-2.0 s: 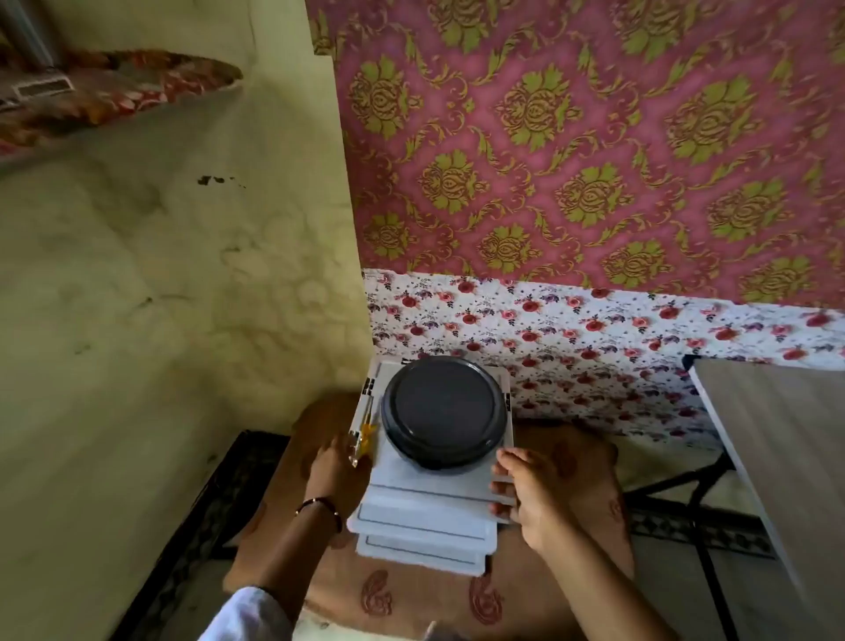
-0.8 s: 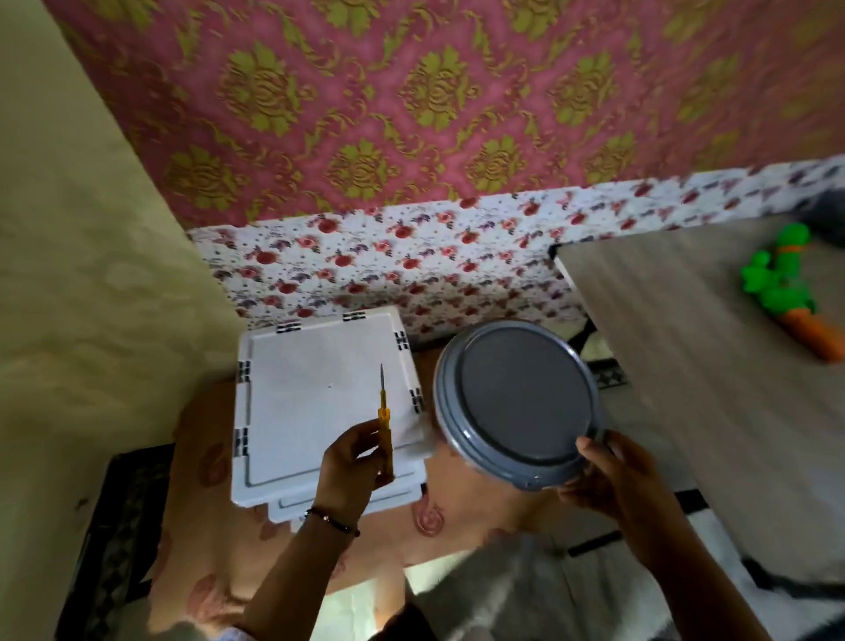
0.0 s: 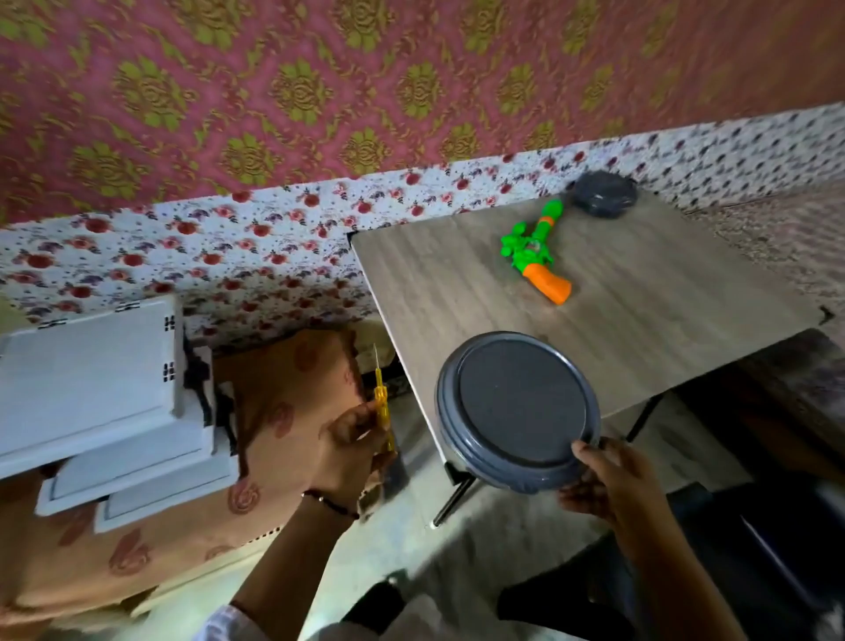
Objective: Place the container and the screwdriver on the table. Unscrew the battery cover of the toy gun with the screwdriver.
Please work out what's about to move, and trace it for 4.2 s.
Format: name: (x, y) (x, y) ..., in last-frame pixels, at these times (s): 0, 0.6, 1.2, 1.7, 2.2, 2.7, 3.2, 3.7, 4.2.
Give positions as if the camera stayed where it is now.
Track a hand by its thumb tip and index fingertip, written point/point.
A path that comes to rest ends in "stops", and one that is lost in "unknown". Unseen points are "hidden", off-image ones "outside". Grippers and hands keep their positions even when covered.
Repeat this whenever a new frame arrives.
large round dark grey lidded container: (518, 410) (523, 315) (541, 245) (623, 241) (666, 240) (655, 237) stops
yellow screwdriver: (382, 399) (416, 313) (450, 256) (575, 238) (602, 239) (573, 261) (511, 277) (530, 270) (602, 271)
left hand: (387, 432)/(391, 415) (422, 332)/(425, 321) (457, 269)/(460, 260) (585, 252)/(583, 240) (606, 254)/(610, 237) (586, 278)/(578, 268) (518, 290)/(517, 281) (535, 284)/(539, 275) (607, 290)/(605, 282)
right hand: (570, 445)/(580, 443) (567, 335)/(574, 349) (580, 250)/(577, 263) (667, 241)/(663, 250) (701, 243)/(696, 255) (665, 268)/(664, 259) (599, 277)/(594, 280) (593, 286)/(593, 286) (607, 279)/(602, 287)

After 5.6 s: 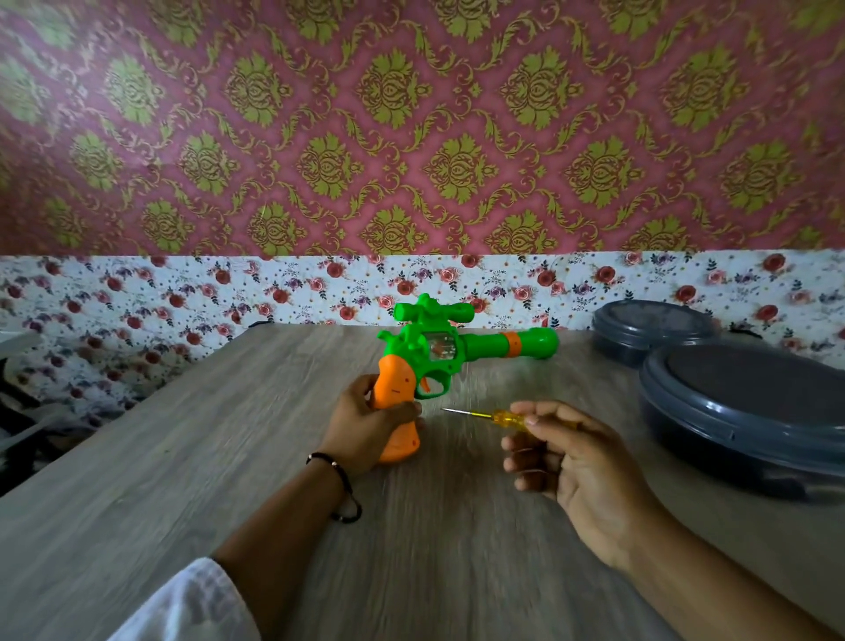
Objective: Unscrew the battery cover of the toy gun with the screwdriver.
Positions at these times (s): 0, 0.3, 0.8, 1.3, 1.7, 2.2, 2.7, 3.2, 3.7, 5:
yellow screwdriver: (506, 419) (489, 436) (462, 444) (471, 453) (476, 459) (481, 453) (452, 451) (468, 450) (467, 444) (466, 438)
green and orange toy gun: (434, 349) (427, 345) (448, 346) (457, 349) (471, 351) (468, 350) (463, 348) (463, 348) (455, 347) (454, 346)
left hand: (418, 412)/(404, 392) (372, 366)/(404, 369) (401, 373)/(424, 372) (413, 377)/(427, 357) (431, 382)/(439, 360) (428, 383)/(436, 360) (419, 379)/(435, 366) (420, 379)/(437, 370) (411, 376)/(425, 373) (414, 377)/(428, 371)
right hand: (525, 422)/(506, 412) (505, 426)/(487, 433) (460, 456)/(448, 455) (502, 423)/(472, 450) (482, 434)/(523, 486) (468, 457)/(487, 465) (458, 451)/(479, 455) (452, 466)/(446, 445) (463, 443)/(491, 449) (471, 449)/(468, 435)

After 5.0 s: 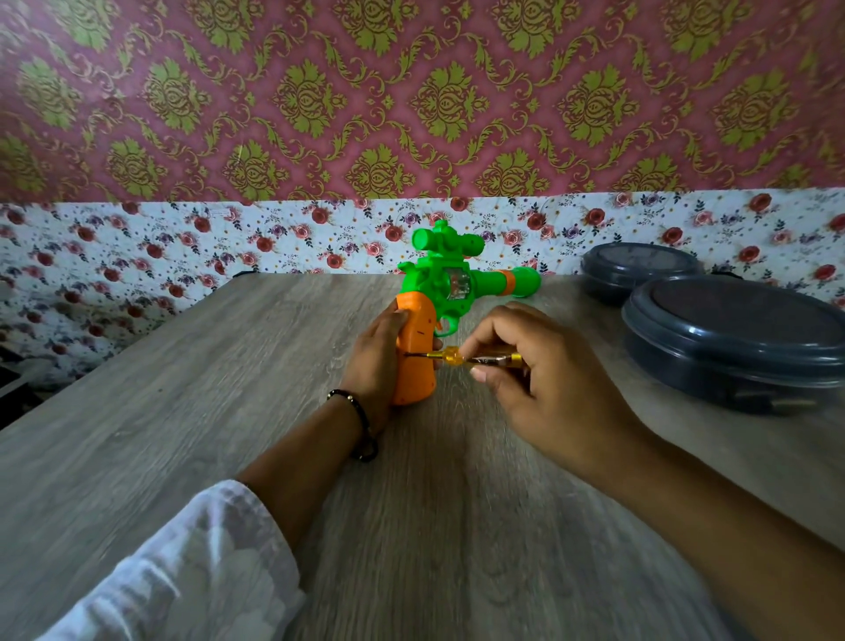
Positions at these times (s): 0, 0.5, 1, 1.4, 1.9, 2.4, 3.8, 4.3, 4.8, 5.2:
right hand: (464, 368)/(462, 354) (466, 368)/(463, 361) (470, 349)/(490, 362) (477, 337)/(489, 365) (472, 345)/(481, 353) (469, 354)/(474, 354) (489, 331)/(492, 353) (466, 354)/(475, 341) (470, 349)/(473, 346) (478, 358)/(465, 342)

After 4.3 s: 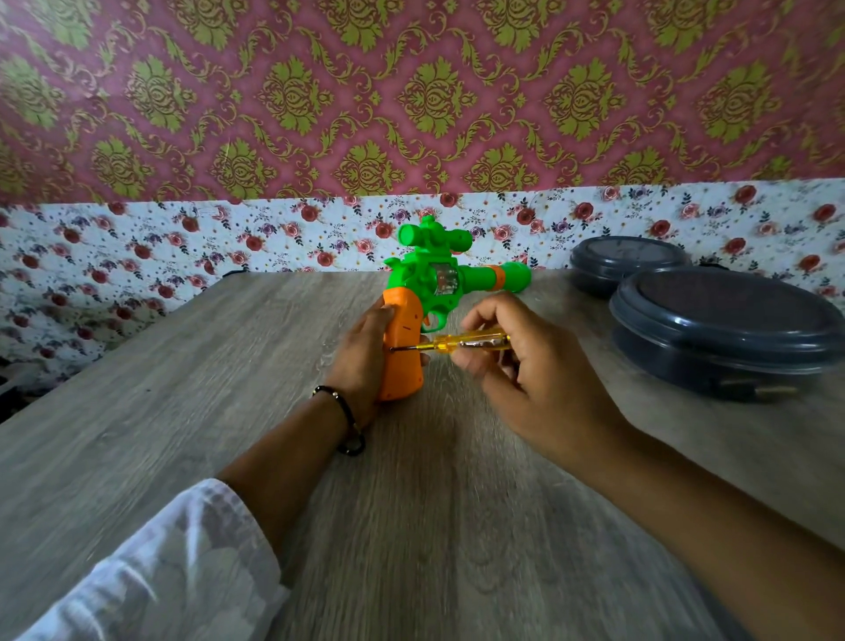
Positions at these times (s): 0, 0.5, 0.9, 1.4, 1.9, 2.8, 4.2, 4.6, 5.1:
right hand: (452, 347)/(460, 333) (456, 342)/(459, 339) (464, 351)/(451, 335) (461, 355)/(471, 356) (471, 335)/(488, 368) (477, 324)/(482, 330) (459, 331)/(482, 350) (453, 340)/(472, 360) (458, 355)/(459, 340)

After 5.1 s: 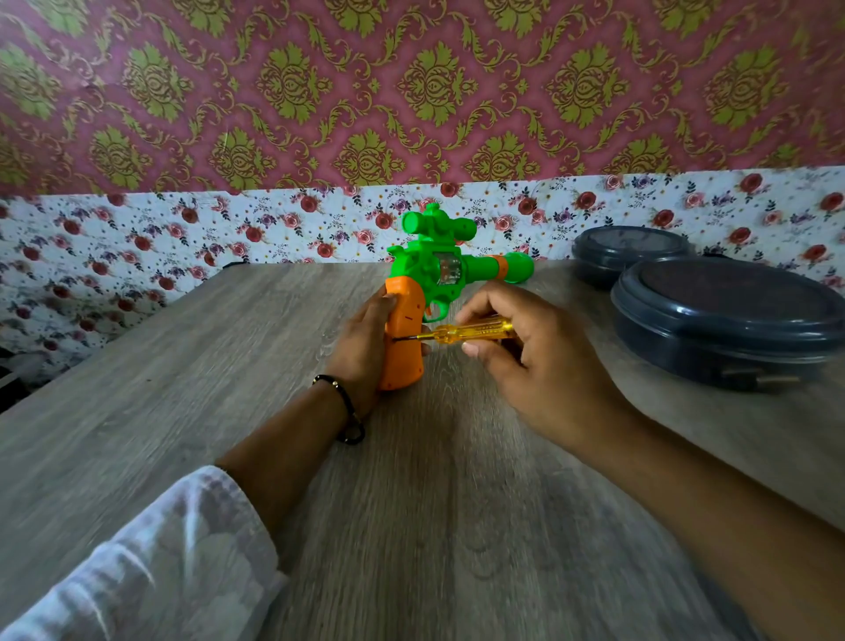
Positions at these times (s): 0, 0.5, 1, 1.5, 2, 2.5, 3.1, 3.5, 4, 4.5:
yellow screwdriver: (453, 334) (450, 340) (452, 343) (454, 342) (450, 340) (445, 344) (431, 343) (444, 349) (442, 348) (448, 342)
right hand: (457, 343)/(457, 328) (453, 339)/(461, 341) (454, 335)/(478, 351) (459, 329)/(483, 345) (448, 337)/(468, 327) (455, 356)/(444, 336) (446, 356)/(433, 356) (449, 344)/(461, 342) (448, 338)/(449, 330) (448, 348)/(457, 345)

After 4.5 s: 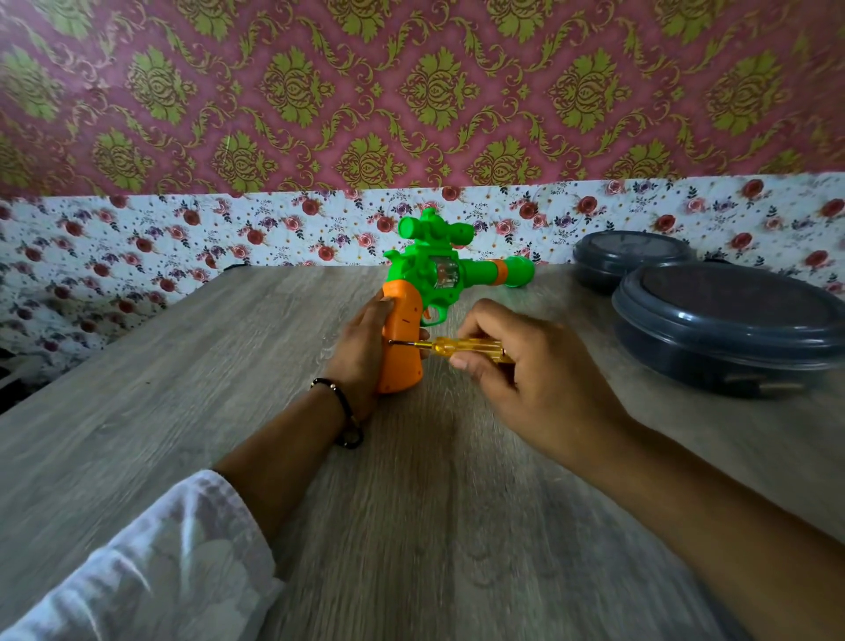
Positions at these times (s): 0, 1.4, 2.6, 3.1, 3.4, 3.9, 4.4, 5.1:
yellow screwdriver: (449, 346) (448, 341) (449, 348) (452, 350) (452, 346) (450, 348) (439, 368) (484, 324)
left hand: (390, 298)/(405, 299) (390, 299)/(402, 294) (389, 296)/(406, 299) (387, 296)/(406, 299) (388, 295)/(408, 300) (389, 295)/(409, 297) (399, 298)/(414, 294) (405, 304)/(442, 317)
right hand: (449, 352)/(457, 350) (450, 345)/(448, 336) (450, 335)/(466, 358) (463, 323)/(477, 370) (448, 354)/(448, 344) (450, 359)/(445, 345) (436, 377)/(426, 353) (482, 296)/(482, 314)

